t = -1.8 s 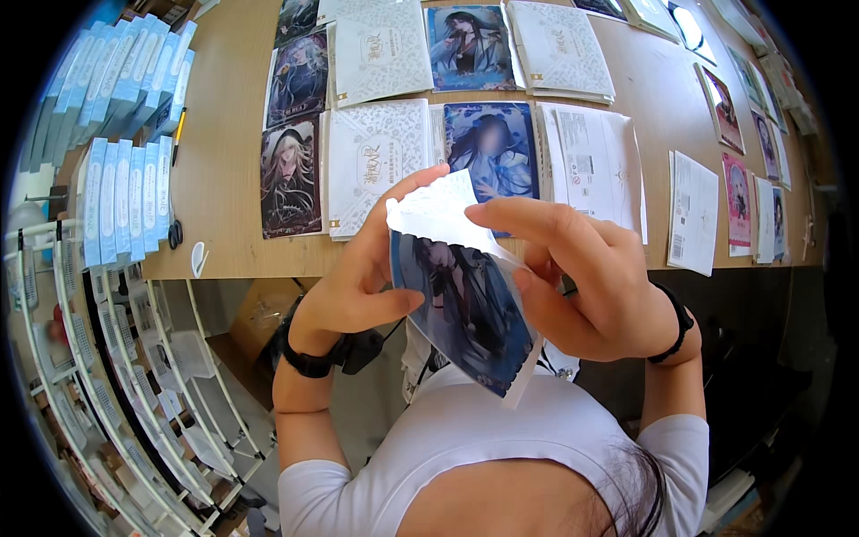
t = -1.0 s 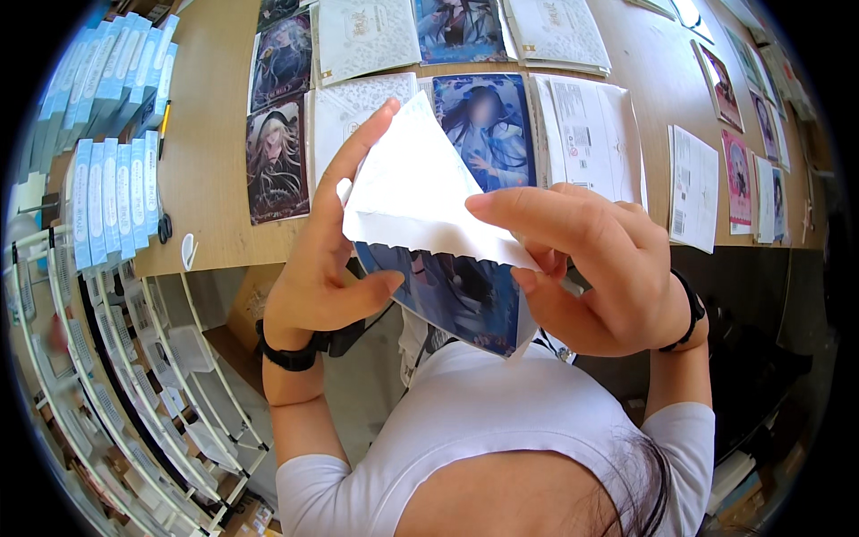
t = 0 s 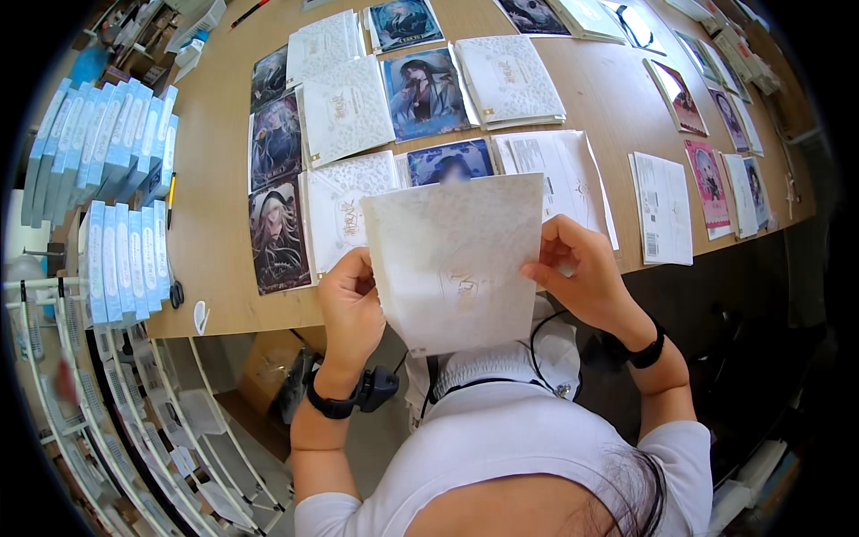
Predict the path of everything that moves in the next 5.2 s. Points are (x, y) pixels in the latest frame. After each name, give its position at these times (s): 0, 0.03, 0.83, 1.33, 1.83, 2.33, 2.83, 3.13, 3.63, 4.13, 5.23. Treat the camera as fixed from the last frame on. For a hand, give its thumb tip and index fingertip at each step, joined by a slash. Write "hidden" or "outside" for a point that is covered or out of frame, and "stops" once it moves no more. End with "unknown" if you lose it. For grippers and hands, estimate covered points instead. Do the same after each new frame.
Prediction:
white foil card packet with blue character card: (456, 266) (460, 265) (486, 285) (489, 287) (490, 291) (481, 292) (483, 309) (475, 287) (487, 296) (490, 302) (492, 287)
left hand: (399, 270)/(395, 265) (401, 267)/(397, 261) (442, 268)/(444, 262) (438, 266)/(439, 264) (440, 273)/(440, 271) (434, 275)/(426, 268) (432, 274)/(424, 253) (450, 304)/(468, 277) (422, 307)/(443, 295) (427, 309)/(432, 296) (439, 307)/(426, 289)
right hand: (522, 276)/(542, 253) (525, 272)/(543, 252) (467, 315)/(476, 292) (499, 332)/(507, 314) (499, 333)/(506, 312) (494, 331)/(501, 309) (510, 301)/(513, 277) (479, 334)/(464, 311) (568, 298)/(569, 274) (580, 336)/(565, 331) (555, 298)/(555, 309)

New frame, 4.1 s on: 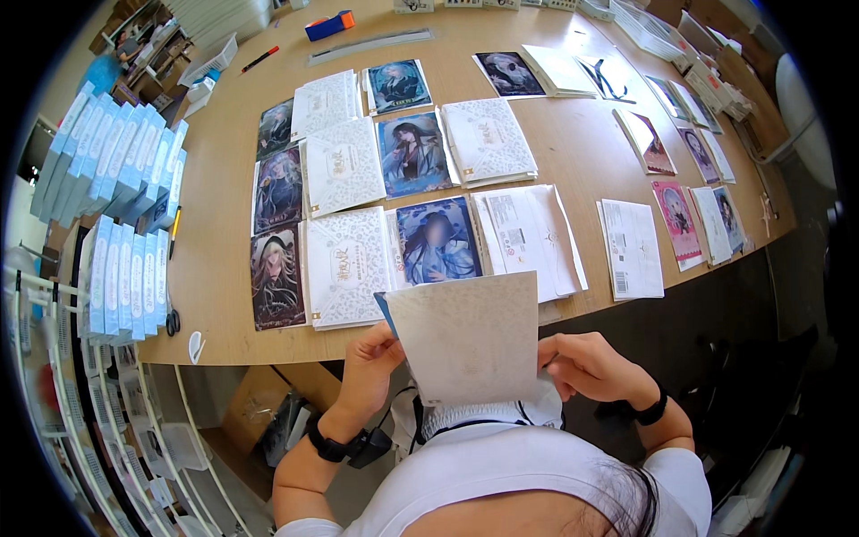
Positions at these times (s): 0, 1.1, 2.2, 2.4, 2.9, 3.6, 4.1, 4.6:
white foil card packet with blue character card: (467, 338) (469, 325) (459, 315) (455, 316) (444, 321) (455, 325) (458, 313) (489, 131)
left hand: (412, 345)/(416, 334) (423, 344)/(411, 328) (405, 335)/(392, 335) (401, 333)/(391, 334) (405, 344)/(395, 321) (413, 369)/(411, 355) (404, 353)/(398, 311) (273, 376)/(254, 347)
right hand: (551, 366)/(537, 362) (526, 333)/(527, 344) (511, 326)/(517, 331) (509, 327)/(519, 333) (501, 347)/(509, 336) (514, 333)/(521, 329) (522, 347)/(514, 291) (534, 145)/(521, 112)

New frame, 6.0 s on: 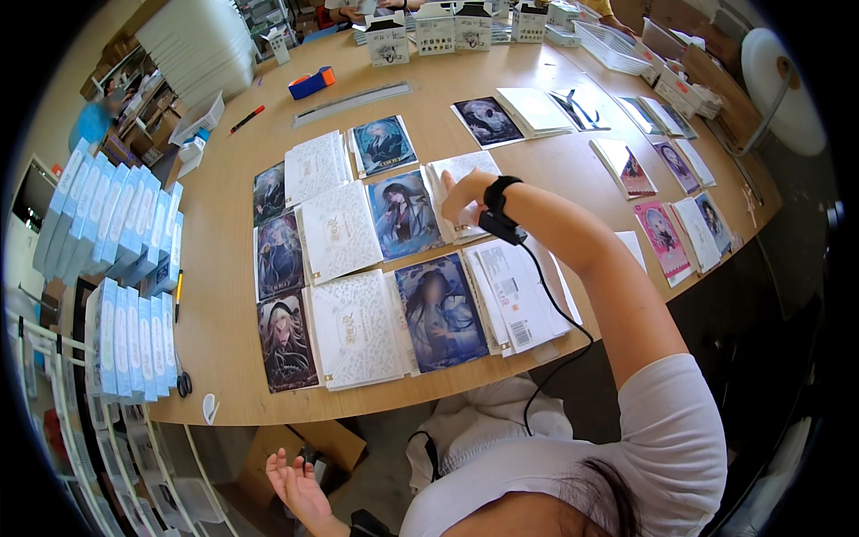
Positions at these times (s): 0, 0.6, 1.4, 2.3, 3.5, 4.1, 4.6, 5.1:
white foil card packet with green character card: (631, 248) (631, 248) (616, 274) (551, 392) (498, 474) stops
left hand: (287, 471)/(271, 456) (289, 470)/(276, 456) (299, 445)/(296, 433) (454, 431)/(441, 404) (492, 441)/(489, 430) (492, 441)/(494, 428) (493, 446)/(493, 440) (495, 449)/(499, 444)
right hand: (461, 228)/(444, 181) (458, 232)/(436, 174) (625, 309)/(648, 289) (620, 396)/(625, 400) (512, 427)/(511, 426) (507, 427)/(507, 423) (515, 441)/(509, 437) (514, 446)/(508, 442)

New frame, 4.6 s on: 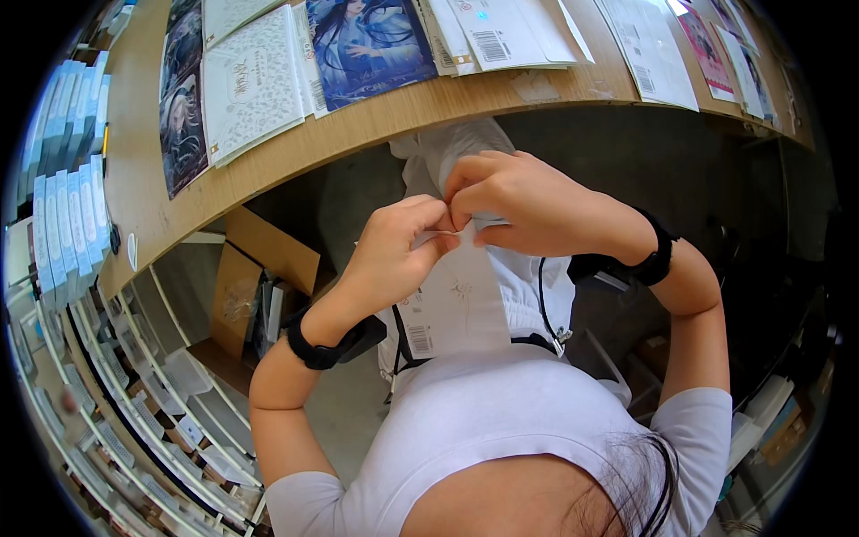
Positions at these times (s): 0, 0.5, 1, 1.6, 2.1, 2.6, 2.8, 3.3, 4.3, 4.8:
white foil card packet with green character card: (451, 289) (452, 289) (451, 288) (440, 285) (434, 285) (423, 288) (422, 290) (415, 290) (427, 279) (441, 282)
left hand: (450, 242)/(449, 231) (453, 247)/(460, 238) (450, 245)/(446, 243) (433, 241)/(422, 240) (421, 232)/(410, 234) (413, 261)/(410, 250) (412, 264)/(409, 254) (407, 262)/(401, 255) (410, 248)/(380, 195) (412, 272)/(403, 216)
right hand: (486, 237)/(475, 227) (484, 246)/(474, 235) (485, 245)/(479, 238) (493, 275)/(483, 274) (486, 280)/(483, 282) (478, 284)/(472, 285) (487, 298)/(474, 297) (499, 314)/(492, 320) (478, 293)/(465, 287) (458, 277)/(454, 263)

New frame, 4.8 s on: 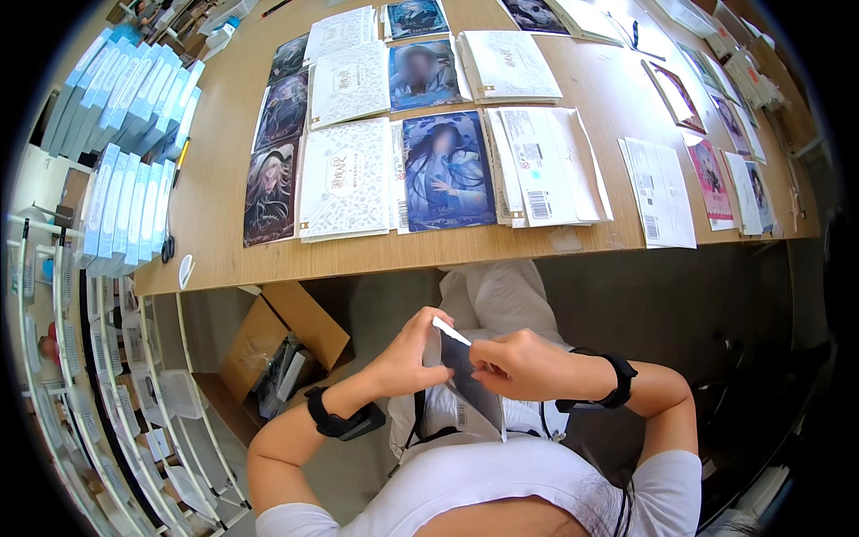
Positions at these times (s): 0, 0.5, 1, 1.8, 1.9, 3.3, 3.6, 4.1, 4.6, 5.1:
white foil card packet with green character card: (467, 380) (465, 367) (452, 382) (467, 374) (475, 373) hidden hidden hidden hidden (779, 110)
left hand: (446, 369)/(446, 324) (420, 364)/(447, 311) (420, 356)/(439, 327) (409, 364)/(468, 308) (412, 362)/(472, 307) unknown
right hand: (483, 377)/(483, 367) (493, 347)/(492, 343) (467, 374)/(462, 357) (495, 382)/(490, 356) (499, 382)/(495, 356) unknown

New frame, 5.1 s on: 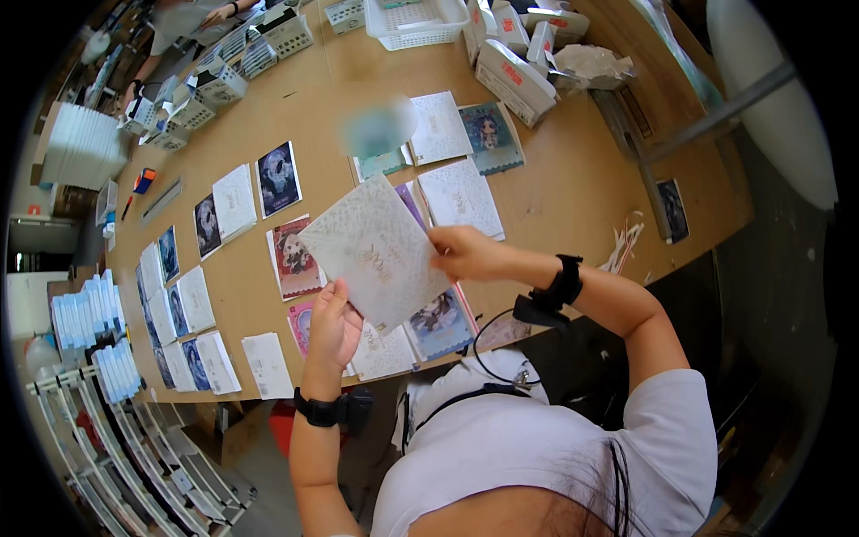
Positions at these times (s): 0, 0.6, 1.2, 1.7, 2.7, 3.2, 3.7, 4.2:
white foil card packet with green character card: (377, 252) (438, 123) (441, 119) (427, 127) stops
left hand: (341, 281)/(354, 269) (275, 436)/(267, 419) (312, 499)/(304, 490) (294, 479)/(291, 471) (226, 445)/(226, 440) (182, 419)/(182, 414) (171, 402)/(172, 397) (175, 424)/(175, 417)
right hand: (431, 263)/(430, 257) (465, 133)/(471, 119) (435, 155)/(413, 122) (434, 143)/(427, 122) (299, 354)/(273, 311) (303, 358)/(277, 318) (305, 368)/(289, 334) (313, 347)/(292, 311)

